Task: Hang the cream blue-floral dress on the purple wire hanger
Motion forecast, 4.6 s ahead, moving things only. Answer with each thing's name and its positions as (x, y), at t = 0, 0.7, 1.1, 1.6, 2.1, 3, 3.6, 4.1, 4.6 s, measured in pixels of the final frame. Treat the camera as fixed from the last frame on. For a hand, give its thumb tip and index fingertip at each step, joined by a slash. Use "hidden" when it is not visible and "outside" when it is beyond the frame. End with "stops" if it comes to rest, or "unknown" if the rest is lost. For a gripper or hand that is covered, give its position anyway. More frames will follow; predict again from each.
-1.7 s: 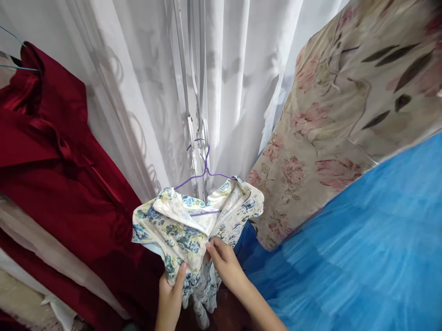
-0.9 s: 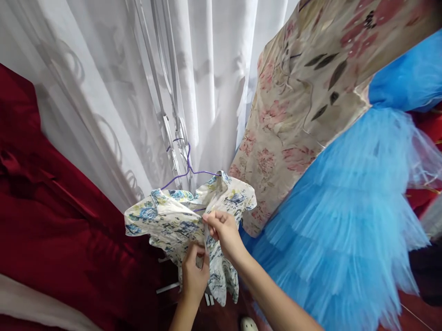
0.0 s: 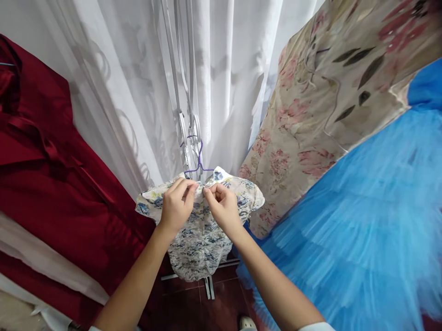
cream blue-floral dress: (199, 225) (204, 260) (215, 278) (251, 245) (223, 238) (193, 233) hidden hidden (196, 236)
purple wire hanger: (200, 173) (200, 173) (200, 173) (200, 173) (200, 173) (200, 173) hidden hidden (191, 179)
left hand: (196, 185)/(198, 188) (164, 217)/(166, 219) (214, 234)/(216, 237) (226, 260)/(226, 247) (164, 236)/(166, 240) (157, 170)/(154, 171) unknown
right hand: (205, 189)/(211, 201) (204, 238)/(208, 241) (213, 248)/(214, 249) (252, 191)/(250, 192) (230, 181)/(221, 181) (253, 197)/(250, 204) (244, 287)/(212, 287) (233, 269)/(218, 278) (205, 255)/(211, 263)

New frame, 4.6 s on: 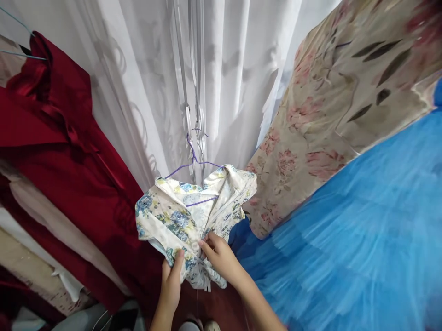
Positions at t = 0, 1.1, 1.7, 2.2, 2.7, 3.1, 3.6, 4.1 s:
cream blue-floral dress: (193, 225) (191, 221) (192, 220) (193, 220) (187, 208) (206, 253) (237, 246) (196, 231)
left hand: (180, 251)/(178, 244) (196, 254)/(194, 247) (197, 255)/(198, 261) (191, 183)/(194, 179) unknown
right hand: (200, 243)/(205, 251) (201, 249)/(201, 254) (199, 186)/(201, 192) (198, 186)/(202, 191) (189, 218)/(192, 222) (192, 241)/(191, 236) (256, 205)/(257, 206) (221, 174)/(214, 169)

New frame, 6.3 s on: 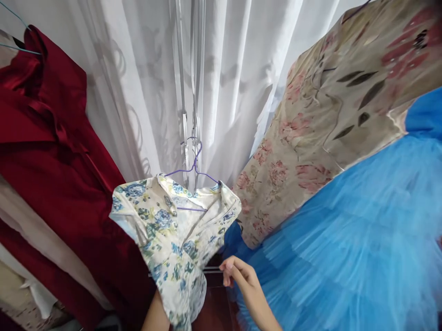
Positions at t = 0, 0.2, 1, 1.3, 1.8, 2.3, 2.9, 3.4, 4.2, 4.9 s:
cream blue-floral dress: hidden (181, 234) (185, 229) (181, 231) (189, 231) (191, 229) (183, 220) (199, 234) (234, 275) (189, 221)
right hand: (228, 262)/(223, 276) (200, 253)/(198, 260) (188, 251)/(195, 259) (187, 250)/(190, 262) (190, 266)/(194, 274) (200, 181)/(199, 192) (193, 198)/(196, 203) (188, 235)/(190, 239) (241, 228)/(248, 233) (219, 186)/(212, 177)

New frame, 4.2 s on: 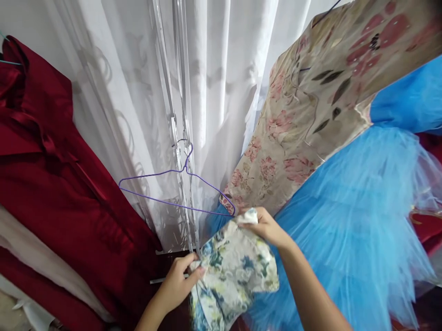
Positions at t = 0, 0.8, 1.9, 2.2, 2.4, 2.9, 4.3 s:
cream blue-floral dress: (231, 268) (186, 221) hidden hidden hidden (186, 243) (183, 218)
purple wire hanger: (181, 188) (181, 188) hidden hidden hidden (184, 176) (184, 176)
left hand: (203, 270)/(202, 265) (124, 203)/(129, 200) unknown
right hand: (235, 223)/(242, 228) (212, 184)/(205, 177) (225, 285)/(207, 282) unknown

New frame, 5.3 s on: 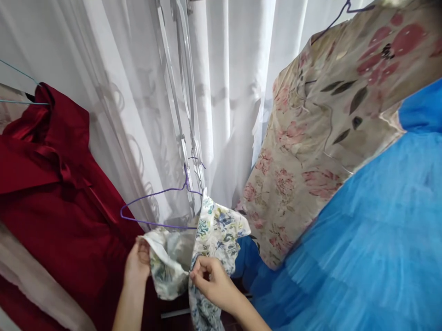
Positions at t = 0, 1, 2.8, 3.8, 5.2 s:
cream blue-floral dress: (204, 248) (230, 275) (157, 309) (198, 277) (184, 254)
purple wire hanger: (176, 204) (176, 204) (154, 260) (201, 201) (201, 201)
left hand: (141, 236)/(143, 240) (208, 274)/(203, 283) (187, 218)/(198, 230) (178, 306)/(174, 293) (157, 287)/(143, 275)
right hand: (191, 273)/(198, 282) (257, 216)/(258, 216) (216, 265)/(215, 246) (259, 238)/(260, 230) (200, 273)/(204, 284)

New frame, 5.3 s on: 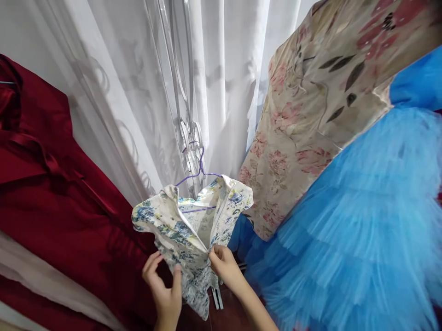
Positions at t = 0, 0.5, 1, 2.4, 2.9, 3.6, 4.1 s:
cream blue-floral dress: (192, 234) (207, 232) (213, 234) (240, 221) (241, 213) (251, 253) (232, 276)
left hand: (180, 264)/(167, 255) (217, 259)/(219, 263) (224, 264)/(224, 266) (183, 239)/(191, 235) (216, 230)/(220, 230) (241, 236)/(252, 214) (188, 259)/(186, 264)
right hand: (208, 251)/(213, 262) (220, 228)/(219, 238) (212, 188)/(211, 197) (238, 225)/(240, 236) (248, 236)/(246, 224) (247, 237)/(244, 235) (255, 228)/(258, 234)

